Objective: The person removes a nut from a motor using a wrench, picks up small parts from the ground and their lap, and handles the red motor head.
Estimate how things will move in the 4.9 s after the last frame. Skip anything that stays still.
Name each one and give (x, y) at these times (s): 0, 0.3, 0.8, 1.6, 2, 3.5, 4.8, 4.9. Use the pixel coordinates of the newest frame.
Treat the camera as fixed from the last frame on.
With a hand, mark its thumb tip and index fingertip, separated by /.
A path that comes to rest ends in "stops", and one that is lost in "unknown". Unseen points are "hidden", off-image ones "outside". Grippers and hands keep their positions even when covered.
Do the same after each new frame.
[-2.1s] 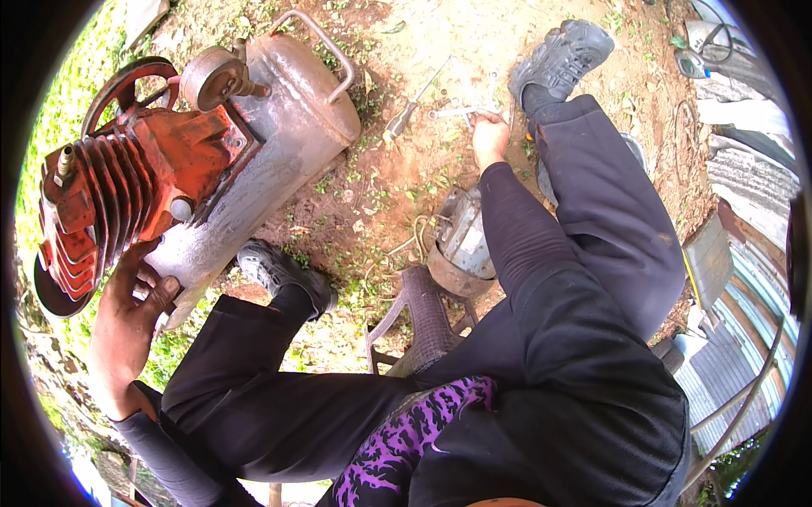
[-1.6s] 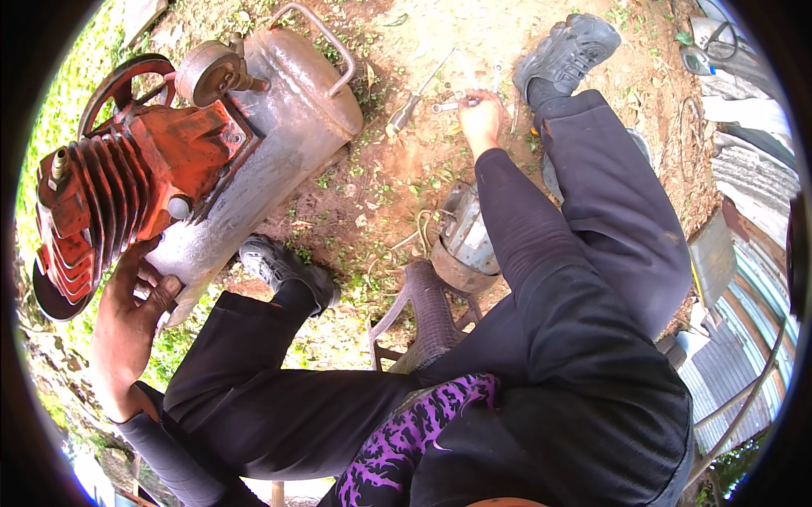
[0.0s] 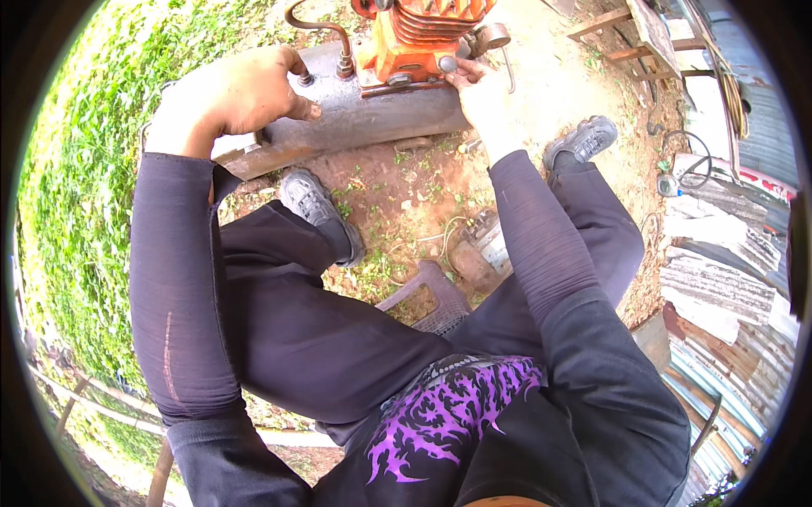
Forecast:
small metal nut: (450, 77) (454, 77) (450, 77) (468, 69) (533, 126) hidden hidden hidden
left hand: (305, 111)/(290, 70) (301, 112)/(292, 67) (290, 114)/(288, 69) (251, 107)/(244, 71) outside (429, 19)/outside outside outside
right hand: (450, 76)/(452, 69) (454, 75)/(456, 68) (450, 74)/(456, 73) (473, 63)/(475, 64) (539, 116)/(524, 125) (468, 161)/(477, 176) (466, 244)/(465, 238) (466, 243)/(464, 235)

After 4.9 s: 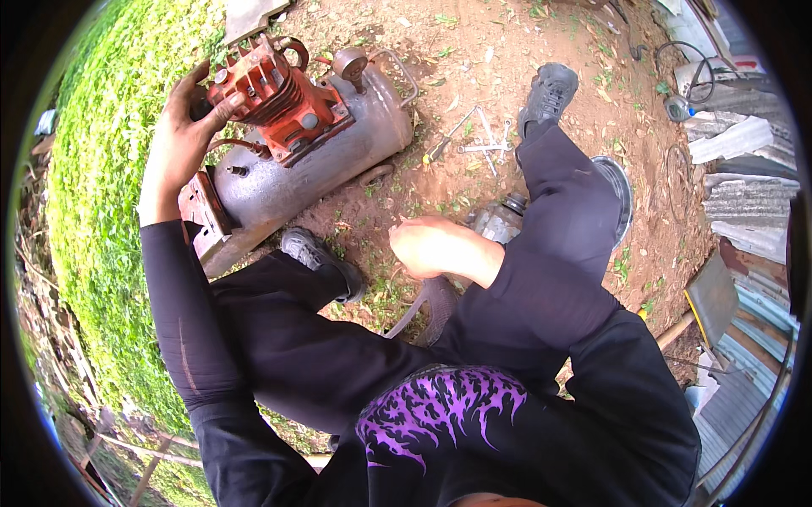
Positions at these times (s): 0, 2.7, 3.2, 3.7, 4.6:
left hand: (233, 97)/(209, 73) (364, 377)/(367, 375) (354, 365)/(355, 360) (360, 360)/(363, 357) (345, 362)/(342, 356)

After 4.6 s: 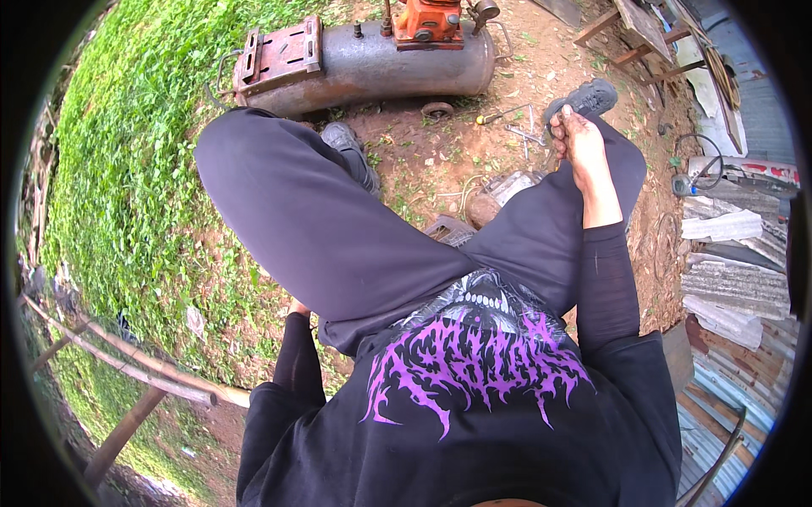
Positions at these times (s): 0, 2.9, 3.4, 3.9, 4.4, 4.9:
left hand: (319, 282)/(317, 277) (333, 49)/(323, 49) (372, 77)/(366, 79) (370, 75)/(365, 81) (417, 263)/(408, 266) (446, 284)/(440, 286)
right hand: (563, 107)/(554, 122) (421, 212)/(421, 215) (413, 140)/(417, 139) (406, 197)/(415, 198) (468, 105)/(470, 94) (479, 107)/(480, 98)

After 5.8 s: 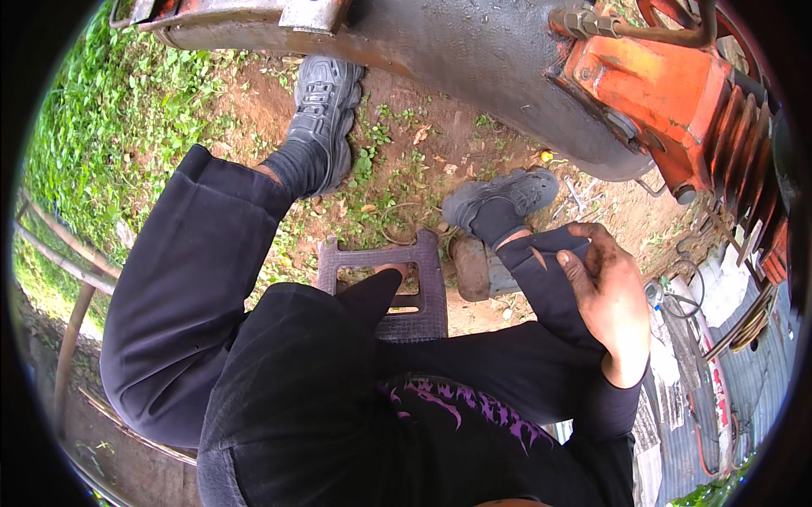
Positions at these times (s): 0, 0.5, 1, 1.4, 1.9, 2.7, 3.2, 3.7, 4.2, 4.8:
left hand: (393, 291)/(387, 285) (393, 289)/(388, 283) (388, 291)/(385, 284) (407, 215)/(392, 210) (370, 284)/(366, 293) (387, 266)/(381, 258) (364, 286)/(360, 281) (379, 264)/(374, 263) (389, 272)/(383, 278) (370, 294)/(365, 297)
right hand: (567, 258)/(581, 237) (571, 262)/(580, 236) (570, 272)/(581, 243) (562, 300)/(575, 266) (543, 291)/(554, 262) (543, 281)/(550, 250) (547, 293)/(557, 263) (550, 300)/(564, 264) (551, 301)/(566, 264) (552, 307)/(563, 274)

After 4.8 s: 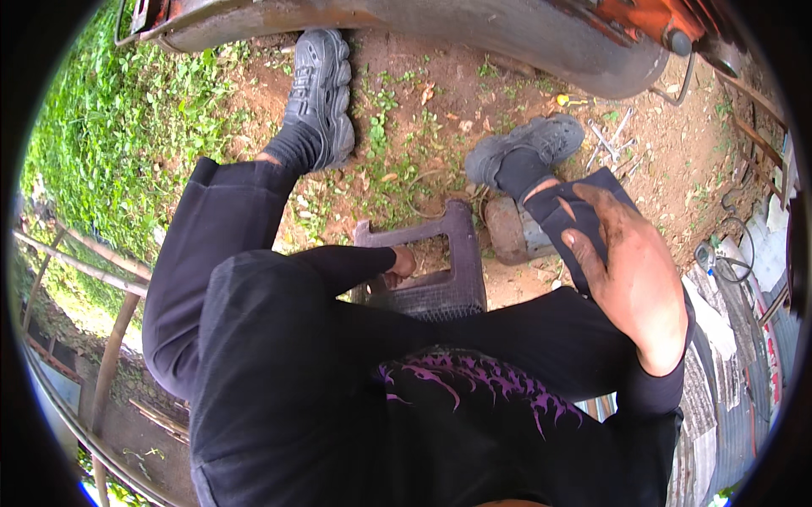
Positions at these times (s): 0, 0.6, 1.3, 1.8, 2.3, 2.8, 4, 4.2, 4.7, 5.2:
left hand: (405, 273)/(400, 277) (410, 186)/(413, 183) (417, 178)/(413, 172) (361, 199)/(349, 198) (405, 209)/(388, 205) (350, 210)/(341, 213) (391, 194)/(379, 201) (421, 181)/(414, 186) (419, 139)/(421, 135) (432, 143)/(428, 146)
right hand: (582, 234)/(590, 193) (585, 238)/(596, 199) (571, 227)/(581, 186) (560, 227)/(578, 193) (577, 236)/(585, 200) (576, 236)/(589, 199) (578, 235)/(592, 195) (577, 239)/(591, 200) (632, 234)/(635, 204) (751, 259)/(747, 234)

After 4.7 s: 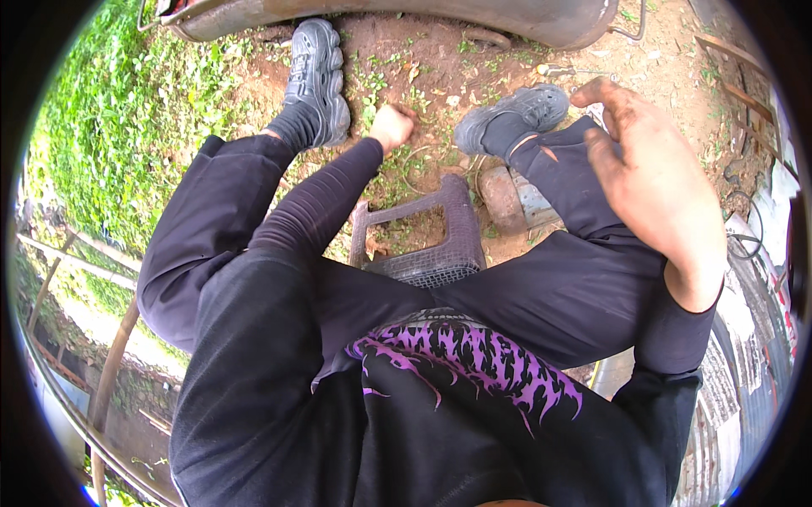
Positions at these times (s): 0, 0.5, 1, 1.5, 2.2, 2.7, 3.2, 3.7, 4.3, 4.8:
left hand: (413, 121)/(415, 118) (426, 126)/(423, 130) (440, 124)/(431, 131) (426, 114)/(421, 108) (299, 3)/(283, 2) outside outside outside outside outside
right hand: (598, 128)/(595, 101) (746, 157)/(733, 134) (608, 11)/outside outside outside outside outside outside outside outside

